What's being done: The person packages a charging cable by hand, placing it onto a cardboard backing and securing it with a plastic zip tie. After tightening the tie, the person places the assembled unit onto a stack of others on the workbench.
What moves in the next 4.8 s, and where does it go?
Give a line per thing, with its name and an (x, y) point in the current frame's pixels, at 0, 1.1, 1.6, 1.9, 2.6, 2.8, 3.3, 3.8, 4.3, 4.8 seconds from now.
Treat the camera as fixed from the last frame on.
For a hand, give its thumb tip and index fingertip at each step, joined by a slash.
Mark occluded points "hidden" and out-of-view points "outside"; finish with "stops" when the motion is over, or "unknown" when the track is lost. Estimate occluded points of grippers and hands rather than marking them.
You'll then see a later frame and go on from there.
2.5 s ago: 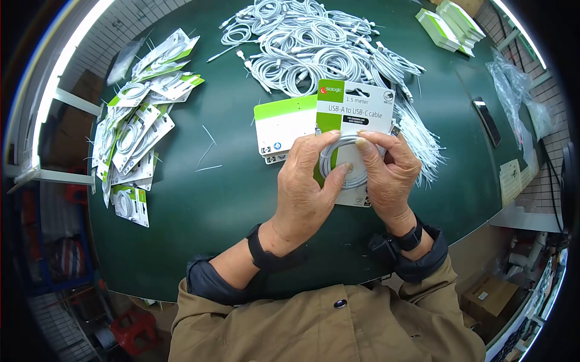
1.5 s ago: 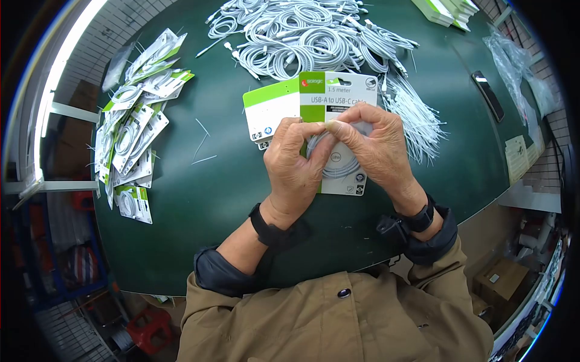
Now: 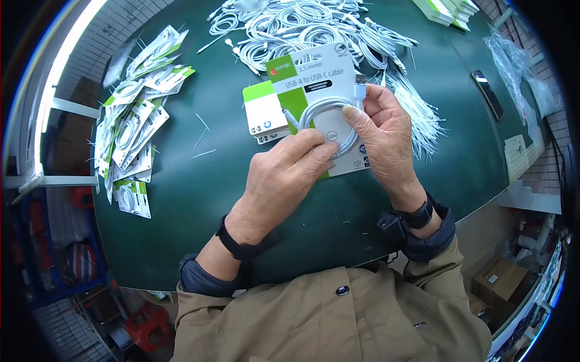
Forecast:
green and white card with coiled cable attached: (323, 113) (323, 113) (323, 117) (322, 118) (307, 110) (306, 113) (310, 113) (320, 118) (326, 120) (330, 112)
left hand: (326, 169)/(333, 147) (302, 132)/(291, 102) (298, 134)/(293, 103) (298, 134)/(294, 105) (286, 123)/(282, 98) (285, 123)/(282, 99) (290, 123)/(285, 98) (299, 131)/(295, 103) (304, 134)/(300, 104) (303, 134)/(301, 107)
right hand: (345, 106)/(349, 88) (334, 117)/(347, 82) (351, 102)/(358, 78) (348, 108)/(349, 90) (325, 129)/(327, 105) (328, 131)/(323, 107) (334, 117)/(328, 109) (344, 117)/(341, 117) (344, 113)/(341, 110) (347, 107)/(344, 102)

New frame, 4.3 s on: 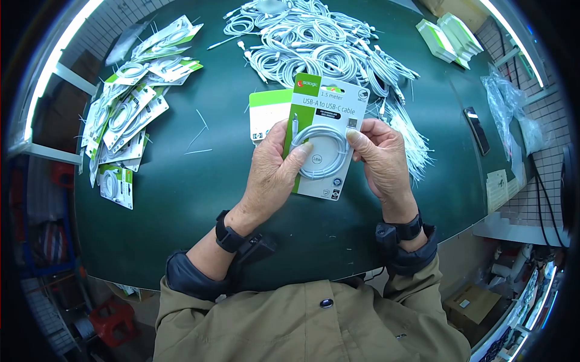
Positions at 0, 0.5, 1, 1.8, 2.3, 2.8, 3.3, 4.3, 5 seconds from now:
green and white card with coiled cable attached: (324, 138) (330, 131) (327, 130) (322, 132) (295, 129) (177, 63) (171, 37) stops
coiled white charging cable: (293, 71) (293, 71) (293, 71) (293, 71) (293, 71) (293, 71) (293, 71) (300, 45) (324, 87)
left hand: (309, 147)/(307, 118) (309, 146)/(309, 121) (307, 149)/(304, 117) (296, 145)/(295, 121) (275, 134)/(274, 114) (153, 73)/(156, 65) (173, 79)/(168, 70) (286, 40)/(282, 31) (320, 96)/(321, 93)
right hand: (349, 133)/(345, 130) (352, 128)/(349, 123) (347, 130)/(349, 126) (342, 136)/(340, 119) (350, 127)/(344, 122) (337, 137)/(336, 137) (326, 147)/(323, 148) (324, 150)/(322, 150) (281, 179)/(287, 144)

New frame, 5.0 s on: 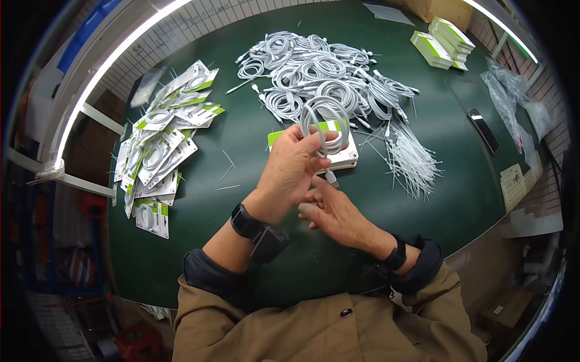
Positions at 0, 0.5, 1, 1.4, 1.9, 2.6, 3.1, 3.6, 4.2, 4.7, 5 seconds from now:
coiled white charging cable: (324, 125) (332, 145) (319, 163) (319, 167) (304, 189) (298, 214) (310, 226) (299, 207) (320, 172) (314, 170) (303, 165)
left hand: (323, 133)/(325, 129) (333, 161)/(332, 149) (313, 153)/(321, 152) (296, 157)/(312, 147) (276, 166)/(300, 162) (302, 214)/(302, 188) (301, 221)/(306, 214) (300, 205)/(291, 170) (344, 211)/(343, 167) (325, 200)/(333, 191) (311, 192)/(325, 185)
right hand: (298, 207)/(303, 176) (346, 160)/(323, 156) (345, 164)/(325, 165) (351, 157)/(331, 147) (322, 177)/(309, 184) (311, 200)/(310, 221) (305, 228)/(323, 237) (308, 206)/(318, 221) (343, 167)/(334, 187) (338, 164)/(326, 148) (336, 192)/(327, 144)

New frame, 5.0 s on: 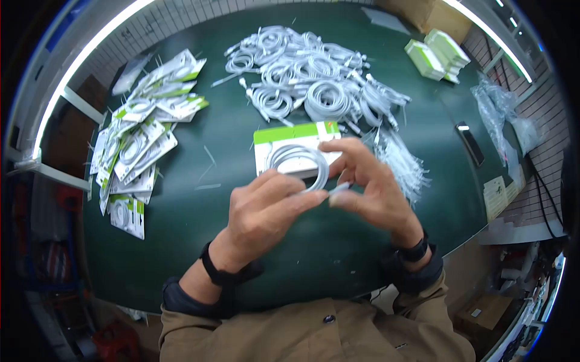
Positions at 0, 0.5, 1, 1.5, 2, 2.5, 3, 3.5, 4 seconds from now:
coiled white charging cable: (297, 169) (305, 178) (316, 185) (333, 149) (353, 131) (369, 124) (305, 179) (307, 175) (292, 194)
green and white cardboard backing card: (298, 147) (298, 147) (298, 147) (298, 147) (305, 148) (307, 133) (308, 204) (293, 207) (289, 207)
left hand: (303, 198)/(320, 192) (303, 209)/(324, 204) (298, 214)/(325, 214) (309, 180)/(316, 163) (302, 180)/(304, 126) (290, 138)/(301, 128) (299, 210)/(301, 201) (304, 234)/(305, 228) (282, 220)/(296, 211)
right hand: (330, 200)/(324, 148) (316, 215)/(315, 185) (335, 211)/(329, 192) (343, 179)/(349, 164) (359, 156)/(364, 143) (375, 146)/(382, 133) (314, 200)/(315, 190) (315, 196)/(318, 186) (308, 219)/(307, 214)

